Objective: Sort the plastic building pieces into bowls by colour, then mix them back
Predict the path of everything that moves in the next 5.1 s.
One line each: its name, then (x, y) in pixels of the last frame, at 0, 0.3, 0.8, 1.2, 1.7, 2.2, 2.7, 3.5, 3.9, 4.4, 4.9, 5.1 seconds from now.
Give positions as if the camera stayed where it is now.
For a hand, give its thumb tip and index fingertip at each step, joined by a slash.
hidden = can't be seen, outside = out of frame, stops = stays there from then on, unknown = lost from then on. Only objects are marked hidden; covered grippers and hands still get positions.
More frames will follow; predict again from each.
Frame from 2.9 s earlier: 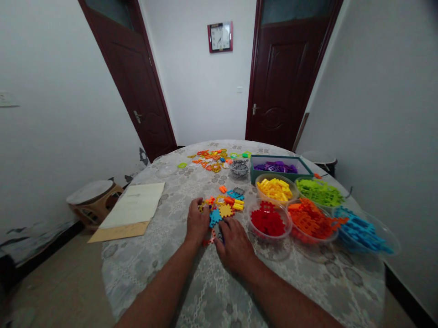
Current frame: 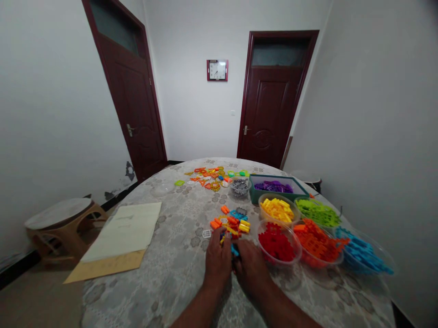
solid blue gear piece: (234, 250) (233, 251) (234, 245) (229, 239) (224, 231) (224, 234) (217, 232) stops
purple tube piece: hidden hidden hidden hidden hidden hidden (236, 252) (249, 218) (264, 187) hidden hidden hidden
left hand: (226, 234)/(227, 230) (223, 233)/(225, 229) (227, 230)/(227, 231) (223, 228)/(218, 225) (228, 228)/(224, 226) (225, 239)/(221, 226) (217, 232)/(211, 223) (218, 230)/(213, 222) (218, 229)/(213, 222) stops
right hand: (239, 258)/(230, 250) (237, 256)/(231, 252) (230, 249)/(227, 247) (222, 249)/(217, 241) (230, 241)/(229, 228) (227, 245)/(229, 226) (239, 251)/(230, 233) (255, 220)/(249, 220) (268, 190)/(261, 185) (219, 254)/(219, 245) (221, 263)/(217, 254) (221, 263)/(215, 255)

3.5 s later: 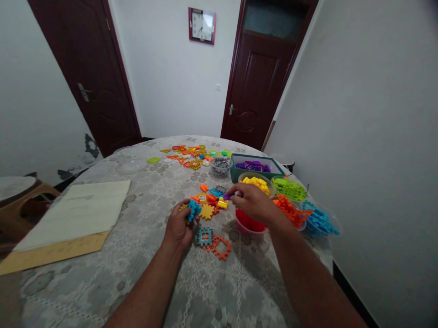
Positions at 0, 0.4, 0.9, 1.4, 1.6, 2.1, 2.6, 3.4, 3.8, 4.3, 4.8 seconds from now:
solid blue gear piece: (194, 210) (193, 210) (195, 208) (194, 209) (193, 209) (193, 209) (194, 209) (201, 208) (219, 201) (328, 203) hidden
purple tube piece: (227, 196) (245, 166) hidden hidden hidden hidden hidden hidden hidden hidden hidden
left hand: (194, 209)/(189, 201) (194, 208)/(189, 201) (193, 207)/(189, 201) (191, 207)/(187, 202) (191, 207)/(187, 202) (189, 206)/(186, 202) (190, 206)/(189, 202) (196, 205)/(197, 200) (199, 208)/(197, 201) (200, 207)/(200, 202) (201, 209)/(200, 203)
right hand: (233, 198)/(227, 198) (248, 169)/(242, 163) (194, 232)/(194, 223) (196, 239)/(191, 231) (196, 239)/(190, 232) (212, 210)/(207, 207) unknown

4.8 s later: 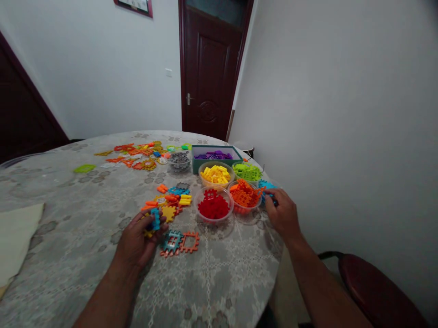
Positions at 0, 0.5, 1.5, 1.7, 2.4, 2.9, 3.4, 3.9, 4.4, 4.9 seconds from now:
blue square frame piece: (155, 220) (156, 220) (169, 238) (174, 236) (278, 183) hidden hidden hidden hidden hidden
yellow frame piece: (148, 229) (150, 231) (156, 233) (158, 238) (157, 223) (157, 223) (162, 229) (178, 211) (222, 167) (215, 171)
purple tube piece: hidden hidden hidden hidden hidden (153, 220) (158, 224) (159, 228) (162, 219) (167, 210)
left hand: (157, 216)/(154, 210) (157, 216)/(155, 212) (170, 226)/(172, 221) (169, 223)/(172, 218) (163, 222)/(160, 206) (160, 225)/(162, 205) (160, 214)/(171, 208) (159, 218)/(168, 206) (163, 224)/(167, 205) (168, 215)/(166, 209)
right hand: (268, 197)/(263, 192) (224, 218)/(220, 219) (184, 239)/(171, 235) (190, 239)/(178, 236) (283, 187)/(283, 185) (247, 205)/(243, 202) (162, 241)/(162, 221) (182, 216)/(180, 214) (225, 174)/(222, 168) (219, 174)/(216, 169)

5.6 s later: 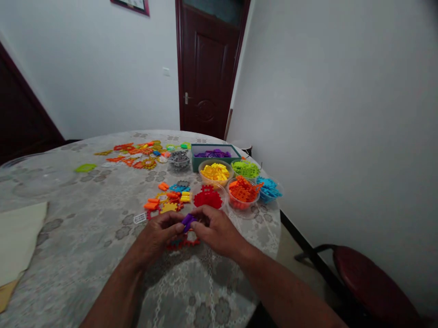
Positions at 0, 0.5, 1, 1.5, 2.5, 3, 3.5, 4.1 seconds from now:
purple tube piece: (188, 222) (195, 236) (204, 199) hidden hidden hidden hidden hidden
orange square frame piece: (191, 239) (191, 239) (191, 239) (191, 239) (195, 239) (242, 192) (240, 187) hidden
orange toothed frame piece: (171, 248) (171, 248) (171, 248) (171, 248) (175, 241) (176, 238) (182, 231) (187, 227)
teal square frame piece: (174, 238) (174, 238) (174, 238) (174, 238) (177, 241) (175, 232) (177, 229) (180, 227)
left hand: (186, 225)/(186, 222) (193, 234)/(191, 236) (168, 208)/(166, 216) (146, 212)/(146, 208) (177, 252)/(184, 234) (178, 244)/(181, 224) (184, 237)/(183, 219) (190, 237)/(187, 215)
right hand: (193, 225)/(188, 218) (197, 244)/(191, 229) (207, 198)/(203, 195) (197, 209)/(191, 203) (194, 245)/(192, 236) (239, 199)/(240, 188) (244, 197)/(239, 190) (199, 244)/(188, 237)

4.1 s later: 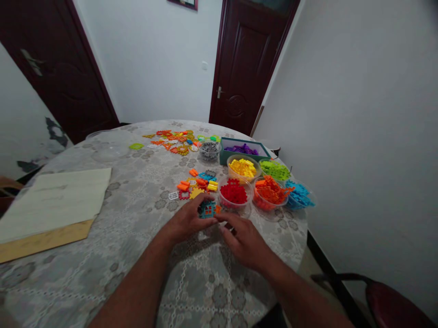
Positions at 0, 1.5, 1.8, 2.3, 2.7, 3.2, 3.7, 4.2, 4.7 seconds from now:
orange toothed frame piece: (216, 210) (280, 192) (285, 190) hidden hidden hidden hidden hidden hidden
teal square frame piece: (207, 210) (207, 207) (213, 208) (207, 212) (210, 215) (273, 193) (312, 189) hidden hidden
left hand: (216, 220)/(214, 200) (217, 216)/(216, 195) (218, 215)/(216, 196) (203, 196)/(216, 210) (207, 201)/(214, 212) (210, 202)/(206, 211) unknown
right hand: (225, 229)/(215, 219) (288, 195)/(281, 188) (256, 210)/(248, 203) (211, 224)/(210, 203) (214, 226)/(210, 208) (275, 205)/(278, 195) (321, 188)/(316, 195) (313, 188)/(312, 198) (313, 206)/(310, 211)

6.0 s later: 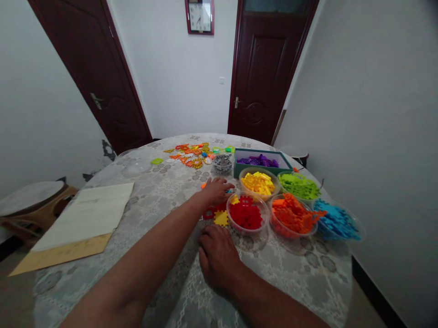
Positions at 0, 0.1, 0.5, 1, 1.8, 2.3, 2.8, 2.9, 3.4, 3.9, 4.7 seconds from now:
solid yellow gear piece: (221, 218) (221, 218) (214, 220) (199, 237) (199, 247) (200, 247) (198, 236) (199, 235) (260, 179) hidden hidden
yellow double tube piece: hidden hidden hidden (210, 221) (202, 231) (205, 235) (207, 238) (202, 243) (256, 179) hidden hidden
blue ring gear piece: hidden hidden hidden (197, 199) (198, 208) stops
left hand: (233, 195)/(234, 188) (237, 197)/(235, 191) (229, 206)/(228, 205) (209, 220)/(213, 219) (197, 253)/(204, 222) (200, 257)/(203, 234) (203, 247)/(199, 226) (203, 246)/(201, 227) (174, 239)/(186, 219) (184, 241)/(189, 228) (188, 234)/(188, 229)
right hand: (202, 251)/(198, 246) (202, 250)/(198, 247) (201, 250)/(198, 248) (195, 262)/(194, 263) (210, 242)/(206, 225) (210, 236)/(205, 229) (210, 238)/(208, 233) (206, 242)/(206, 238) (262, 183)/(260, 172) (214, 224)/(208, 218) (206, 233)/(202, 229)

